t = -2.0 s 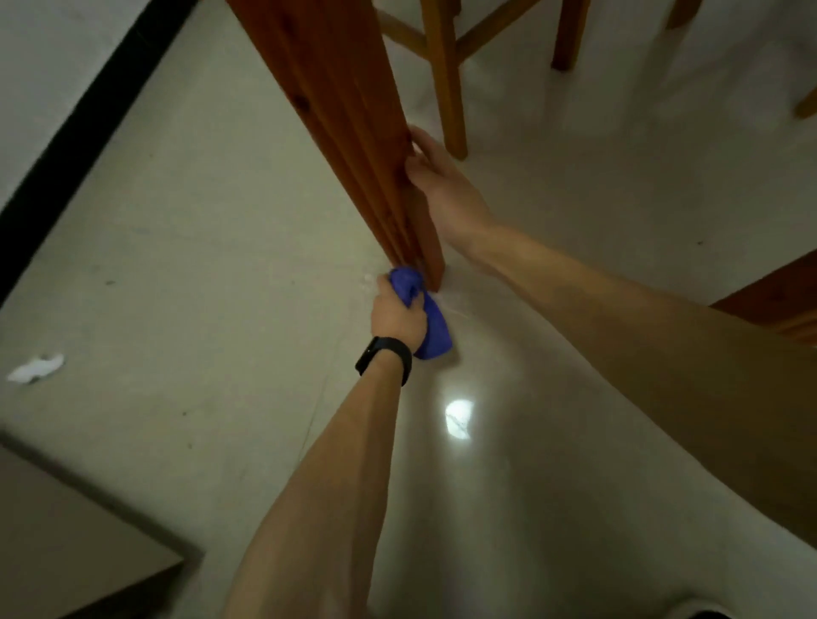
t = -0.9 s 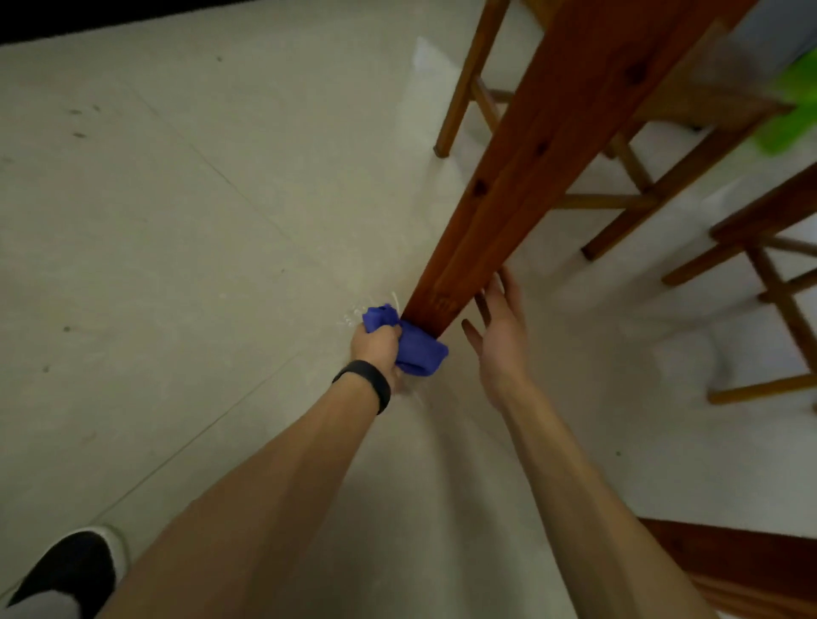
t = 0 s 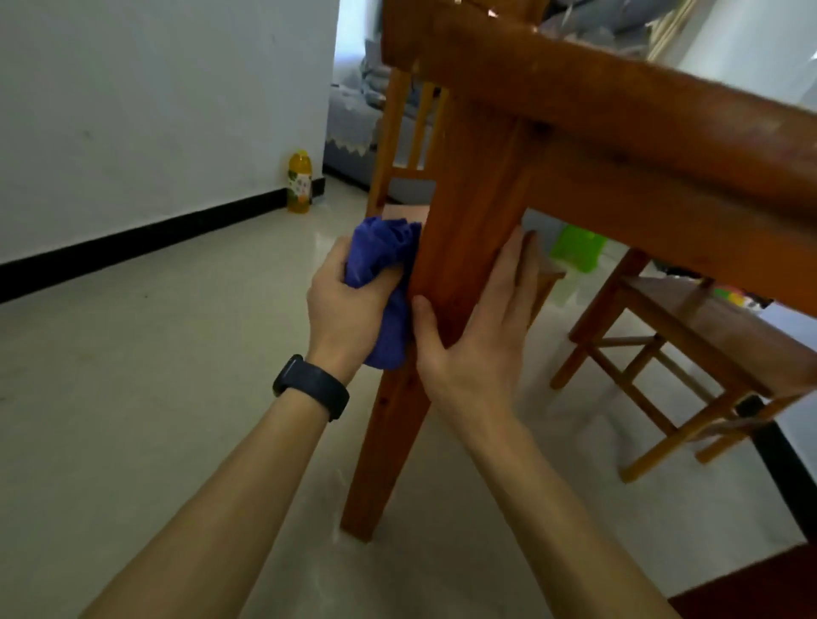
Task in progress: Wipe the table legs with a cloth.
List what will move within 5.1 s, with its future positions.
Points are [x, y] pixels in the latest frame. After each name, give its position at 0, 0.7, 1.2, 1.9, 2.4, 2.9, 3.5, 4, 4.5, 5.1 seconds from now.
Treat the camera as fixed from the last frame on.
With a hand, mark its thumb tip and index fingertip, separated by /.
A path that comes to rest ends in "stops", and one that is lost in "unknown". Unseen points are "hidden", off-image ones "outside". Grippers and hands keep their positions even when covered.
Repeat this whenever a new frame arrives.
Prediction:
blue cloth: [384, 281] [389, 237] [373, 267] [378, 388] [374, 406] [319, 445] [348, 487] [313, 512] [343, 507] [311, 613]
left hand: [396, 261]/[390, 242] [398, 237]/[396, 194] [371, 256]/[382, 214] [370, 392]/[383, 364] [360, 417]/[375, 386] [317, 446]/[316, 430] [341, 512]/[359, 476] [334, 502]/[319, 507] [334, 493]/[337, 494] [305, 573]/[331, 562]
right hand: [415, 294]/[515, 228] [405, 295]/[493, 254] [401, 310]/[491, 260] [379, 422]/[437, 390] [381, 432]/[426, 407] [375, 477]/[408, 448] [369, 481]/[407, 442] [372, 488]/[408, 445] [382, 495]/[405, 442] [386, 463]/[416, 415]

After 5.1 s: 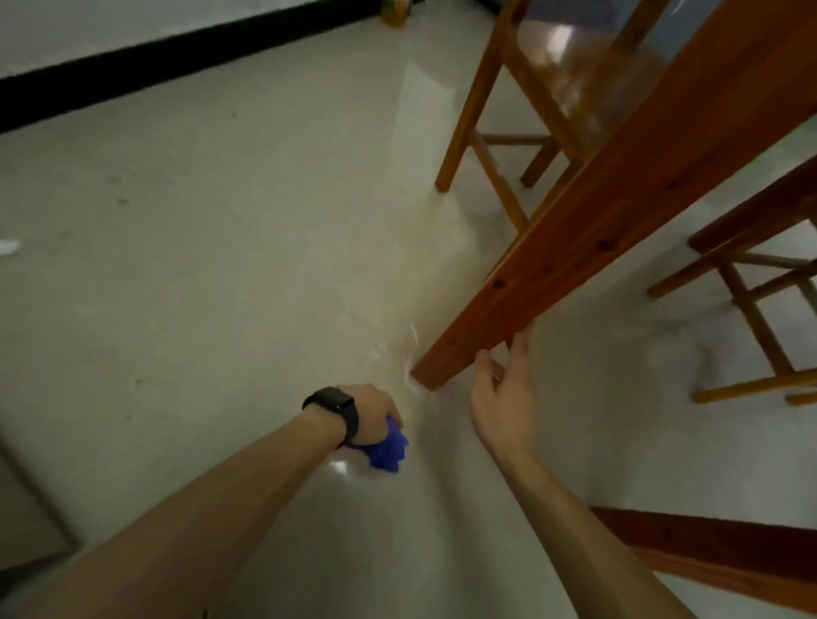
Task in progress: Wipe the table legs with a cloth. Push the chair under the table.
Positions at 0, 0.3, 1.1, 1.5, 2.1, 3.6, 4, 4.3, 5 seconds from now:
blue cloth: [388, 447] [344, 479] hidden hidden hidden outside outside outside outside
wooden slat-back chair: [760, 274] [760, 274] [760, 274] [760, 274] [760, 274] outside outside outside outside
left hand: [387, 418]/[407, 413] [332, 501]/[341, 482] unknown
right hand: [482, 348]/[524, 308] [427, 489]/[434, 467] unknown

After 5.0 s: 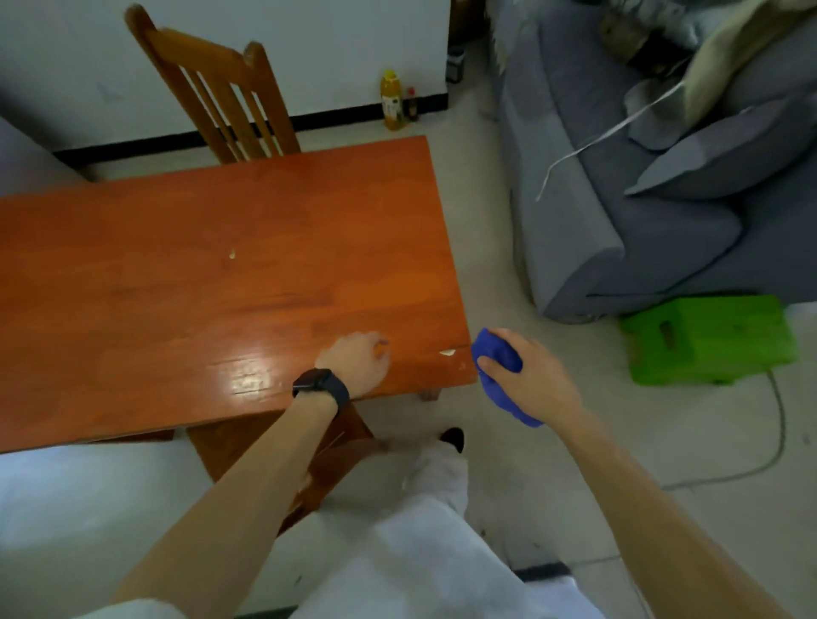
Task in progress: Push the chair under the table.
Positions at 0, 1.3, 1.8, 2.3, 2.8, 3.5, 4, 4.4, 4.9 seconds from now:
blue cloth: [498, 370] [511, 289] [480, 354] [448, 376] [448, 364] [450, 374] [447, 366] [467, 384] [448, 425]
left hand: [388, 347]/[387, 338] [483, 295]/[453, 277] [467, 378]/[442, 388] [440, 383]/[428, 381] [442, 387]/[428, 379] [426, 395]/[426, 382] [430, 393]/[426, 381] [446, 386]/[434, 390] [446, 433]/[435, 442]
right hand: [483, 356]/[491, 328] [509, 292]/[488, 281] [479, 357]/[462, 343] [452, 382]/[445, 374] [451, 369]/[446, 356] [453, 362]/[446, 378] [449, 367]/[447, 359] [460, 380]/[453, 374] [462, 377]/[443, 353]

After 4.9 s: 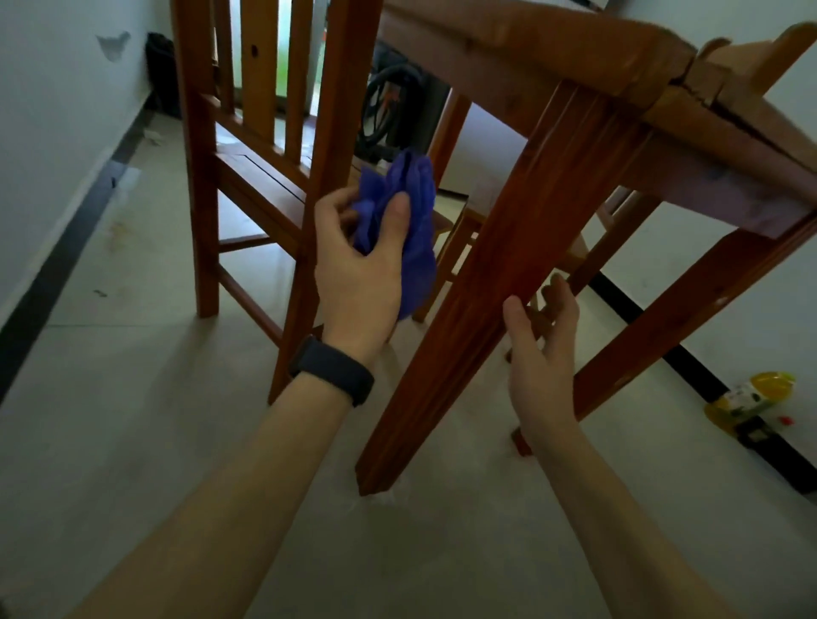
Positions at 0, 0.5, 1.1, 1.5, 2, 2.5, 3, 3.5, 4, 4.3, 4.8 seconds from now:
blue cloth: [403, 232] [395, 387] [421, 409] [472, 379] [533, 290] [505, 343] [419, 457] [388, 481] [366, 514] [338, 471] [356, 522]
left hand: [393, 196]/[365, 184] [385, 390]/[384, 369] [419, 422]/[416, 394] [490, 394]/[480, 356] [457, 308]/[448, 288] [450, 311]/[455, 297] [390, 373]/[407, 372] [374, 391]/[395, 399] [376, 482]/[371, 509] [332, 447]/[334, 445] [350, 504]/[354, 505]
right hand: [517, 298]/[549, 270] [531, 290]/[541, 259] [526, 311]/[536, 276] [476, 362]/[451, 360] [508, 321]/[537, 278] [484, 370]/[513, 331] [417, 447]/[421, 456] [394, 489]/[407, 480] [359, 508]/[366, 495] [410, 483]/[405, 472] [430, 406]/[431, 398]

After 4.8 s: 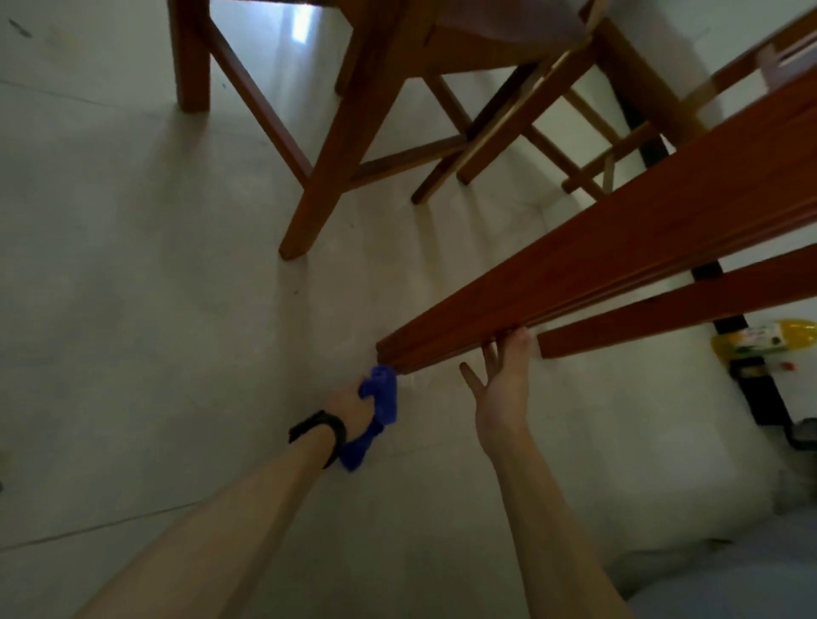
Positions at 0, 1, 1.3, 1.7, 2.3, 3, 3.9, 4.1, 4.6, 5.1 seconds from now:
blue cloth: [377, 407] [384, 307] [610, 231] [396, 279] [367, 318] [507, 406] [424, 371] [413, 384] [436, 415] [692, 380]
left hand: [372, 390]/[375, 389] [368, 321]/[383, 281] [567, 270]/[633, 205] [378, 302]/[405, 242] [362, 336]/[360, 284] [506, 399]/[515, 365] [549, 323]/[520, 257] [612, 306]/[567, 236] [615, 325]/[577, 254] [623, 382]/[586, 381]
right hand: [522, 324]/[513, 307] [523, 325]/[510, 310] [549, 323]/[524, 306] [556, 297]/[662, 276] [549, 298]/[639, 285] [533, 368]/[521, 349] [457, 370]/[470, 348] [452, 382]/[445, 371] [465, 396]/[474, 369] [734, 349]/[734, 321]

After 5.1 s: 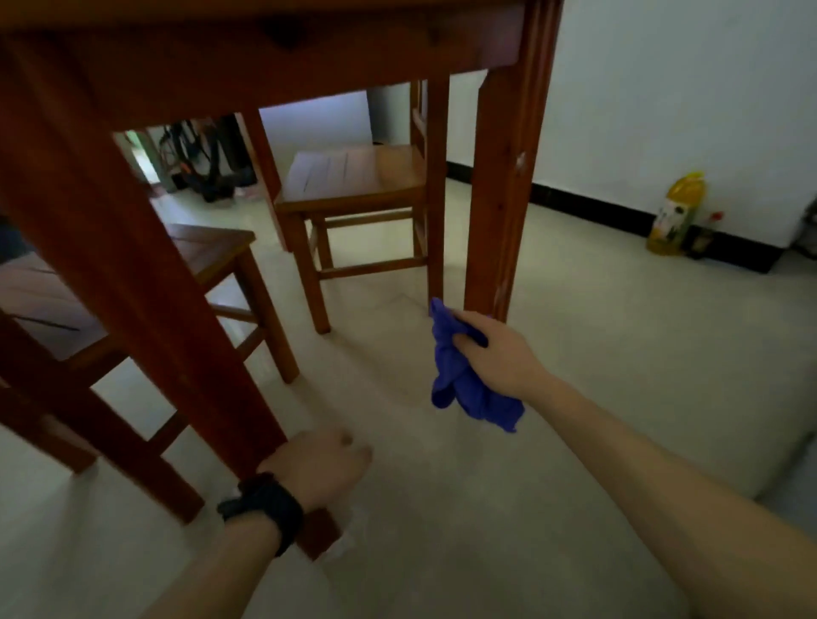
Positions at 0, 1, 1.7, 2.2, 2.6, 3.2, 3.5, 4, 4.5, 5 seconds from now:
blue cloth: [462, 373] [519, 192] [550, 304] [539, 146] [517, 327] [518, 367] [509, 283] [524, 216] [507, 289] [502, 404]
left hand: [371, 439]/[356, 459] [502, 134]/[478, 112] [517, 159]/[479, 137] [480, 170]/[484, 170] [505, 176]/[489, 163] [503, 207]/[482, 193] [502, 212]/[488, 190] [490, 211]/[470, 202] [502, 208]/[478, 197] [517, 250]/[473, 214]
right hand: [456, 329]/[447, 307] [505, 223]/[517, 179] [555, 288]/[567, 274] [529, 163]/[545, 137] [518, 317]/[523, 300] [505, 374]/[502, 346] [499, 292]/[508, 272] [508, 233]/[521, 204] [498, 303]/[506, 274] [509, 393]/[516, 382]

